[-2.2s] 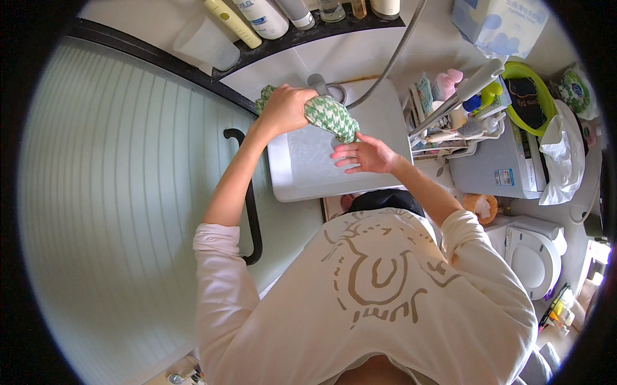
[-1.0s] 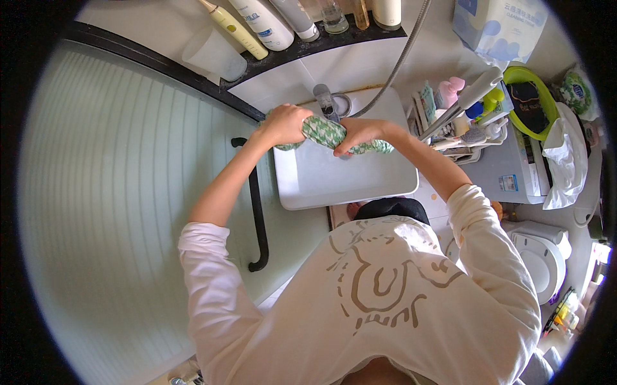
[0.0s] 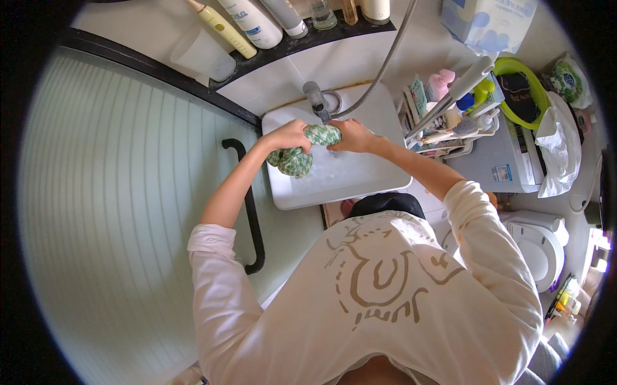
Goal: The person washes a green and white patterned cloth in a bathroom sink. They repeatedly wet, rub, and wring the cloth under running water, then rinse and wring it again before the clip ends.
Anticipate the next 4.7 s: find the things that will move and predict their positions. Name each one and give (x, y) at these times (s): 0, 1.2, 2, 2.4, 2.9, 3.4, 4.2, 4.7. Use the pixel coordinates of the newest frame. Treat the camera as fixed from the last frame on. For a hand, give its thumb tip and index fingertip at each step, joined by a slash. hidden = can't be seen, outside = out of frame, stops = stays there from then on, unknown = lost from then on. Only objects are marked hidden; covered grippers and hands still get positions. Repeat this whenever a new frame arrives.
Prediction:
green and white patterned cloth: (318, 136) (312, 129) (317, 135) (325, 125) (343, 113) (347, 120) (325, 113) (348, 119)
left hand: (308, 150)/(309, 143) (293, 131)/(294, 126) (312, 152)/(312, 148) (325, 142)/(324, 139) (345, 135)/(343, 128) (351, 143)/(347, 130) (327, 126)/(320, 117) (347, 136)/(341, 121)
right hand: (331, 151)/(328, 129) (326, 152)/(327, 149) (332, 138)/(329, 125) (351, 140)/(353, 121) (332, 125)/(311, 131) (335, 130)/(316, 129) (327, 124)/(307, 127) (330, 114)/(313, 120)

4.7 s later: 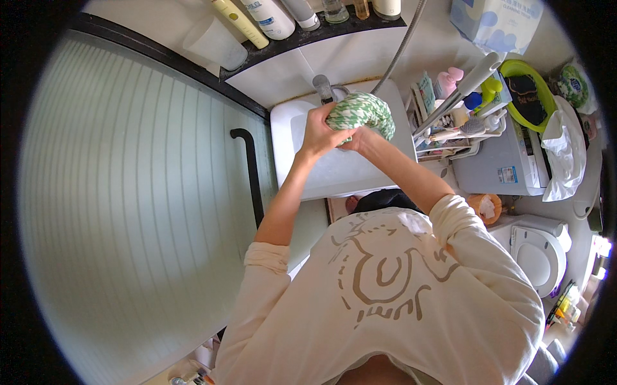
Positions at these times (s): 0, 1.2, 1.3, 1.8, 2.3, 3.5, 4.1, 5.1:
green and white patterned cloth: (357, 113) (356, 112) (356, 112) (350, 94) (349, 101) (361, 102) (347, 89) (285, 156)
left hand: (355, 128)/(349, 113) (349, 128)/(349, 112) (350, 128)/(350, 112) (352, 105)/(347, 100) (349, 106)/(335, 93) (356, 105)/(345, 87) (341, 93)/(325, 83) (279, 161)/(262, 154)
right hand: (338, 108)/(321, 113) (333, 104)/(316, 118) (336, 104)/(319, 114) (342, 105)/(332, 107) (343, 99)/(332, 98) (342, 100)/(332, 100) (333, 100)/(330, 100) (348, 166)/(344, 152)

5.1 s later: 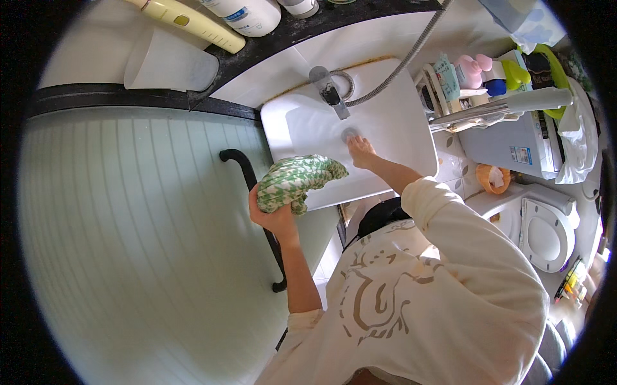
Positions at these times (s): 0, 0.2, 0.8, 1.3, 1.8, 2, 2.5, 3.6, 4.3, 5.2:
green and white patterned cloth: (293, 179) (293, 173) (293, 169) (292, 171) (298, 163) (311, 156) (329, 134) (317, 133) (322, 126) (322, 124)
left hand: (287, 187)/(265, 181) (286, 181)/(265, 176) (284, 177)/(266, 172) (285, 179)/(266, 172) (289, 171)/(269, 162) (303, 166)/(282, 153) (298, 157)/(287, 147) (276, 149)/(258, 132) (325, 176)/(332, 174) (274, 144)/(276, 131)
right hand: (355, 156)/(349, 140) (347, 155)/(349, 137) (351, 158)/(351, 142) (354, 151)/(347, 139) (343, 141)/(340, 148) (343, 136)/(340, 152) (398, 104)/(390, 104) (394, 141)/(378, 118) (373, 107)/(376, 81) (434, 154)/(360, 180)

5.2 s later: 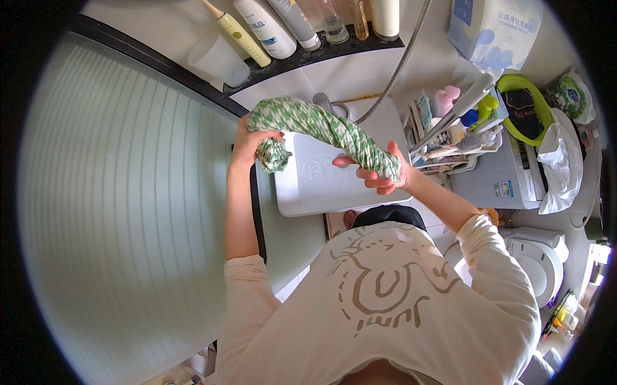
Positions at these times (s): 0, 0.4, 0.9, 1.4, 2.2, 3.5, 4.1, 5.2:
green and white patterned cloth: (310, 120) (309, 134) (318, 133) (322, 139) (309, 150) (293, 189) (294, 189) (297, 193)
left hand: (275, 133)/(279, 125) (282, 153)/(281, 147) (315, 161)/(312, 163) (320, 160)/(322, 157) (305, 162)/(304, 157) (298, 200)/(288, 195) (299, 200)/(290, 195) (301, 202)/(293, 198)
right hand: (387, 143)/(333, 167) (374, 143)/(364, 123) (361, 101)/(359, 86) (355, 121)/(359, 109) (350, 174)/(351, 159) (348, 179)/(343, 168) stops

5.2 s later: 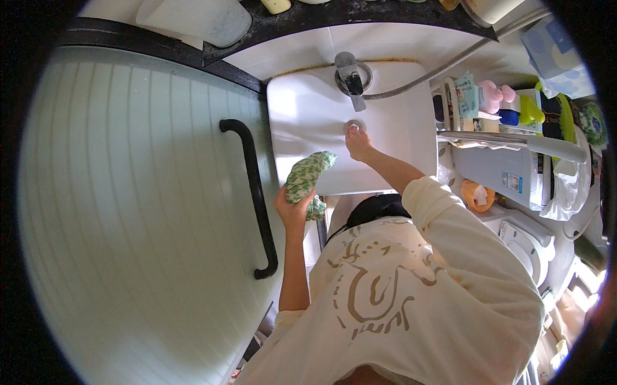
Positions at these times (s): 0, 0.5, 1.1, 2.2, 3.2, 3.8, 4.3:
green and white patterned cloth: (306, 176) (307, 173) (314, 162) (327, 164) (374, 120) (370, 123) (330, 124)
left hand: (312, 189)/(300, 182) (314, 185)/(302, 175) (323, 173)/(312, 162) (336, 175)/(329, 163) (368, 117)/(364, 112) (352, 123)/(349, 112) (329, 136)/(320, 121)
right hand: (354, 147)/(351, 134) (349, 139)/(346, 131) (348, 72)/(347, 90) (359, 89)/(351, 102) (394, 156)/(394, 147) (389, 147)/(390, 132) (342, 136)/(334, 105)

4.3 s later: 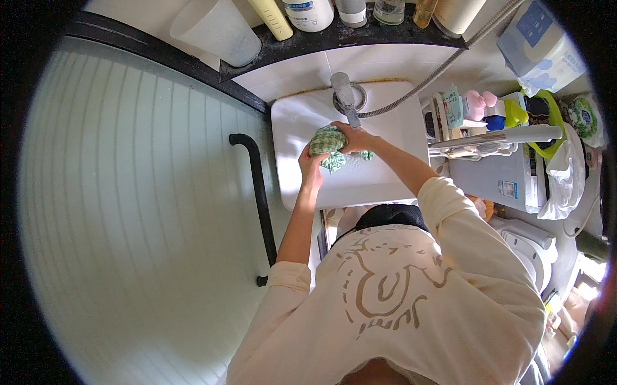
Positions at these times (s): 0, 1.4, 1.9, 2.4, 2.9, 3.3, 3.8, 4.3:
green and white patterned cloth: (330, 143) (357, 136) (331, 153) (329, 148) (358, 144) (363, 143) (349, 140) (339, 157)
left hand: (329, 154)/(321, 140) (349, 139)/(348, 130) (325, 165)/(321, 150) (327, 165)/(319, 154) (358, 152)/(356, 127) (360, 155)/(363, 141) (348, 148)/(344, 139) (344, 162)/(344, 160)
right hand: (341, 154)/(333, 126) (382, 136)/(386, 129) (355, 135)/(356, 141) (351, 129)/(351, 132) (384, 131)/(382, 130) (394, 142)/(394, 129) (380, 154)/(378, 137) (365, 139)/(359, 129)

